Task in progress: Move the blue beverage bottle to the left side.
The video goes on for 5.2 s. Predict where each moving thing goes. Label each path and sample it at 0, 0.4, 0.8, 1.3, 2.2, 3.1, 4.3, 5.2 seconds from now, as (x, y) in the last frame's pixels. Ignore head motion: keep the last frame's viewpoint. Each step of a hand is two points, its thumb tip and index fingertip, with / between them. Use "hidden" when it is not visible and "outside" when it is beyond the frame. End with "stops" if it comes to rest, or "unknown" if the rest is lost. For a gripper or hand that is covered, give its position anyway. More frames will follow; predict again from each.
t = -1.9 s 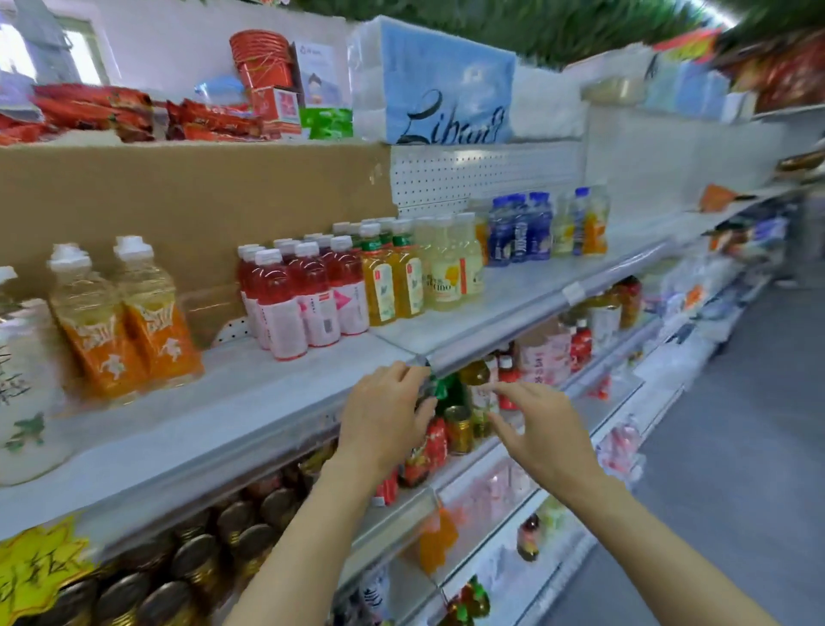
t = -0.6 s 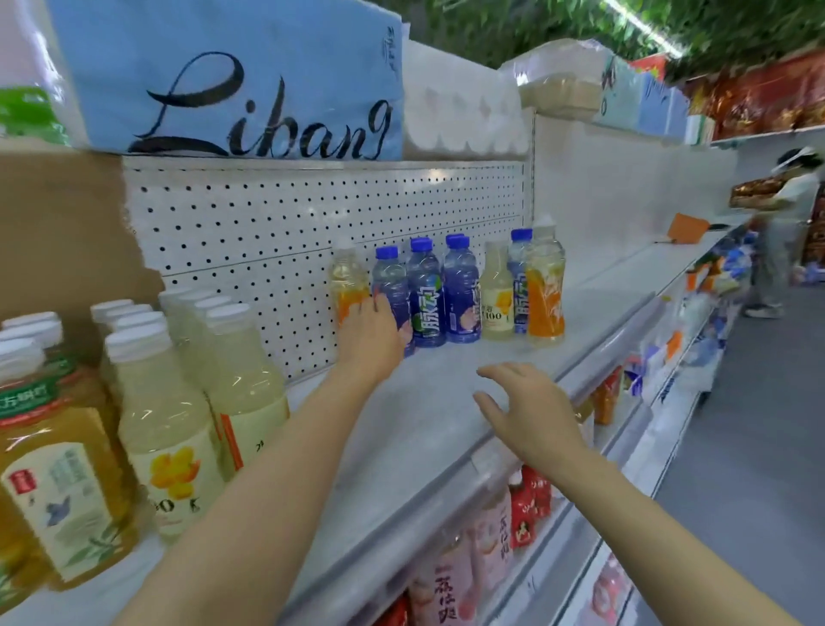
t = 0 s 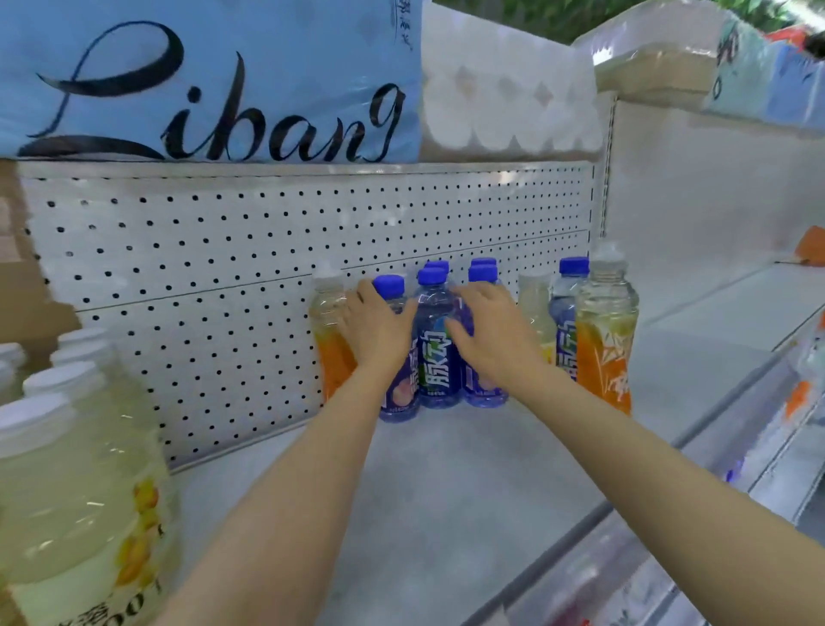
blue peach drink bottle: (396, 351) (372, 382) (355, 398) (364, 398) hidden hidden hidden hidden
blue lime drink bottle: (437, 339) (437, 341) (441, 367) (428, 376) hidden hidden hidden hidden
left hand: (413, 295)/(373, 288) (370, 306)/(354, 301) (356, 321)/(356, 315) (399, 416)/(346, 381) unknown
right hand: (450, 318)/(454, 286) (417, 276)/(431, 281) (408, 291)/(426, 293) (404, 402)/(433, 355) unknown

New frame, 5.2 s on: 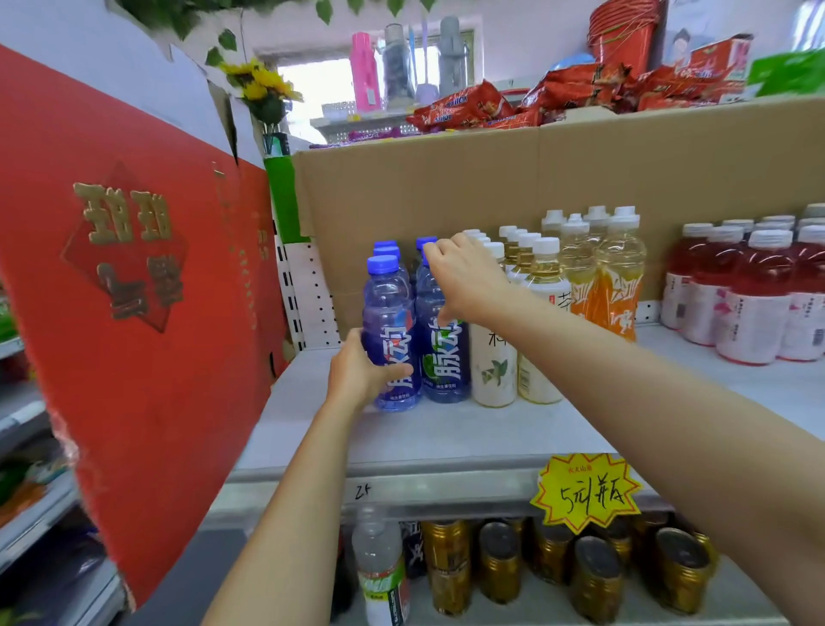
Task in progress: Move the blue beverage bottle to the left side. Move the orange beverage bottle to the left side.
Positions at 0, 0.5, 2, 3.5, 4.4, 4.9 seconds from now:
blue peach drink bottle: (389, 336) (391, 329) (437, 335) stops
blue lime drink bottle: (442, 329) (443, 325) (472, 327) stops
left hand: (411, 369)/(378, 337) (414, 359)/(381, 337) outside outside outside outside
right hand: (437, 314)/(433, 260) (439, 298)/(435, 256) outside outside outside outside

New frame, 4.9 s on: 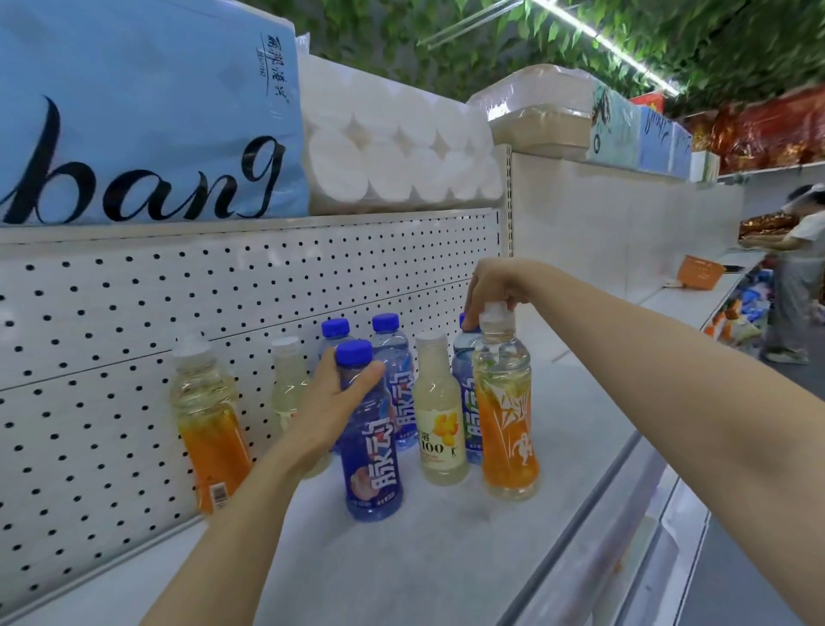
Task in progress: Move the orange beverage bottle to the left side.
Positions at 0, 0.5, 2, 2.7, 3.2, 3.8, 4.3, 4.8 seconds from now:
blue peach drink bottle: (367, 432) (350, 446) (178, 620) hidden hidden hidden hidden hidden
blue lime drink bottle: (469, 387) (461, 252) (356, 557) hidden hidden hidden hidden hidden
left hand: (376, 361)/(365, 354) (368, 392)/(342, 361) (185, 580)/(191, 575) unknown
right hand: (470, 333)/(474, 318) (453, 178)/(458, 166) (342, 498)/(356, 471) unknown

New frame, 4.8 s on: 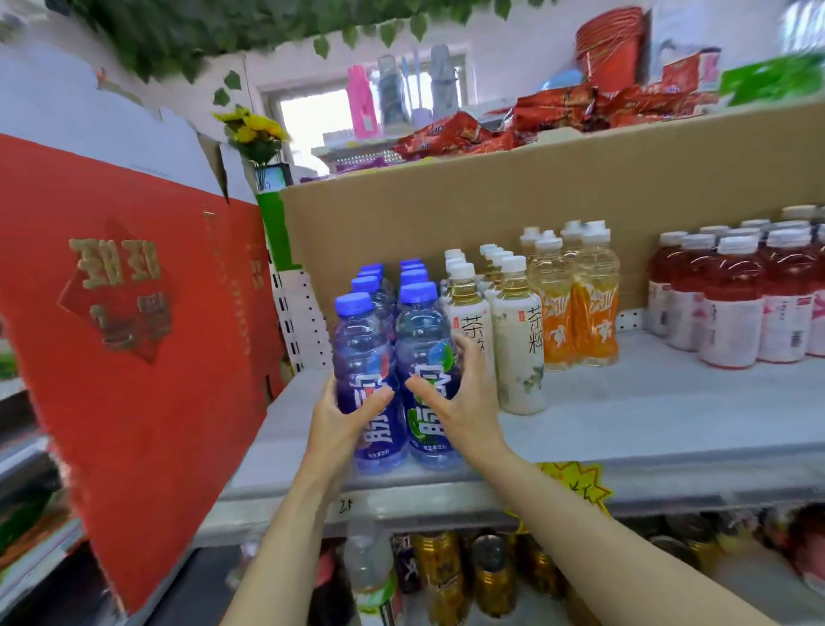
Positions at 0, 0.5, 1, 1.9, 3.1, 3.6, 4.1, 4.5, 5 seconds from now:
blue peach drink bottle: (367, 383) (366, 375) (369, 368) (452, 406) hidden hidden hidden hidden hidden
blue lime drink bottle: (429, 376) (422, 366) (423, 360) (474, 368) hidden hidden hidden hidden hidden
left hand: (393, 392)/(375, 361) (393, 401)/(359, 373) (394, 395)/(362, 374) outside outside outside outside outside outside
right hand: (404, 375)/(440, 334) (416, 407)/(445, 376) (424, 399)/(449, 371) outside outside outside outside outside outside

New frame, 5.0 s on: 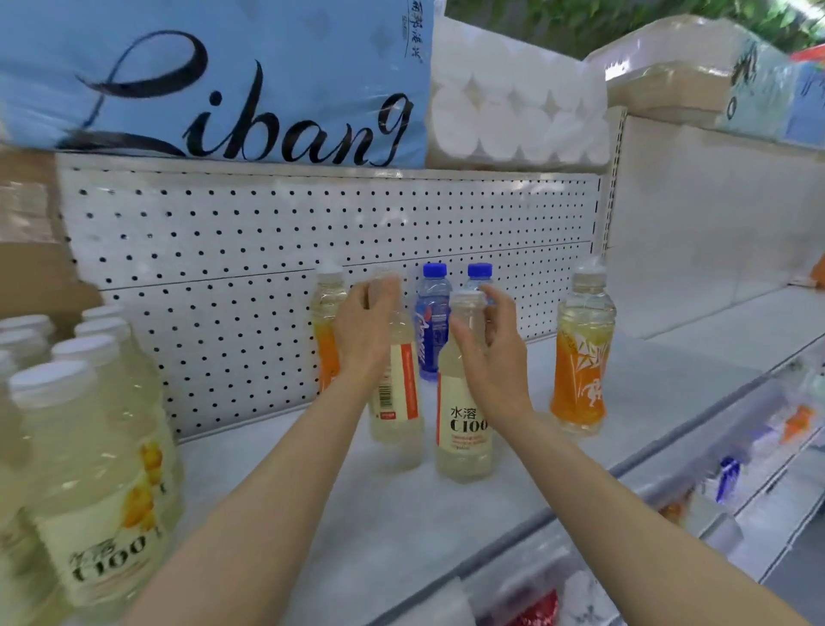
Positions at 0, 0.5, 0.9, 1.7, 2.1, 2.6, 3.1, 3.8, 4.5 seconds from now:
pale yellow C100 bottle: (393, 372) (198, 512) outside (16, 536) outside stops
pale yellow C100 bottle: (465, 387) (325, 517) outside (78, 537) (71, 538) stops
blue peach drink bottle: (433, 320) (433, 320) (433, 320) (433, 320) (433, 320) (433, 320) (433, 320) (438, 324) (437, 349)
blue peach drink bottle: (481, 297) (481, 297) (481, 297) (481, 297) (481, 297) (481, 297) (481, 297) (480, 324) (498, 367)
left hand: (390, 276)/(391, 298) (161, 352)/(169, 422) outside outside outside (419, 428)/(393, 388) (436, 359)/(413, 342) (458, 355)/(425, 339) (469, 352)/(416, 329)
right hand: (453, 314)/(475, 286) (306, 379)/(348, 322) outside/(35, 381) outside/(111, 564) outside/(202, 563) (450, 441)/(474, 404) (465, 377)/(478, 349) (459, 349)/(492, 330) (477, 379)/(513, 342)

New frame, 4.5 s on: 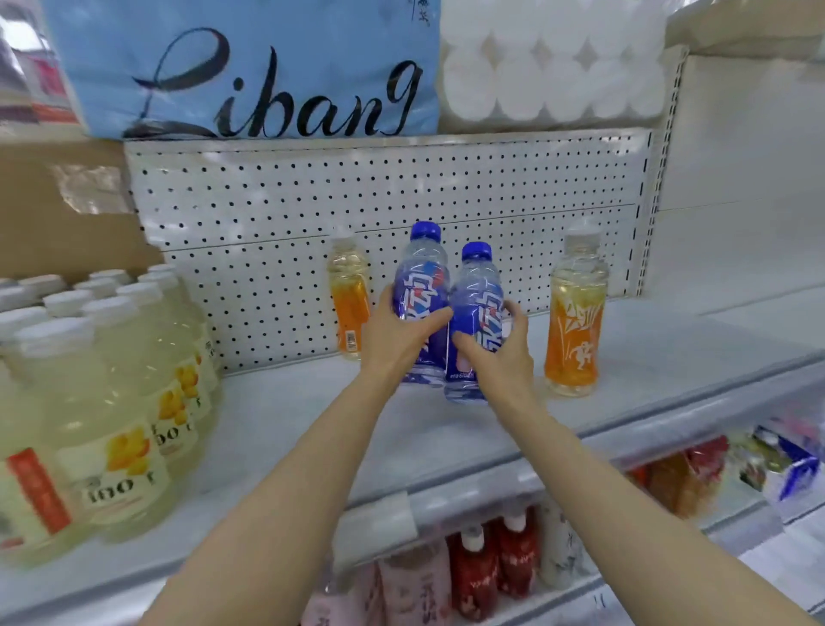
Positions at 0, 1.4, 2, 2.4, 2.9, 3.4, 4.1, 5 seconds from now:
blue peach drink bottle: (420, 305) hidden hidden hidden hidden hidden outside outside
blue peach drink bottle: (474, 323) hidden hidden hidden hidden hidden outside hidden

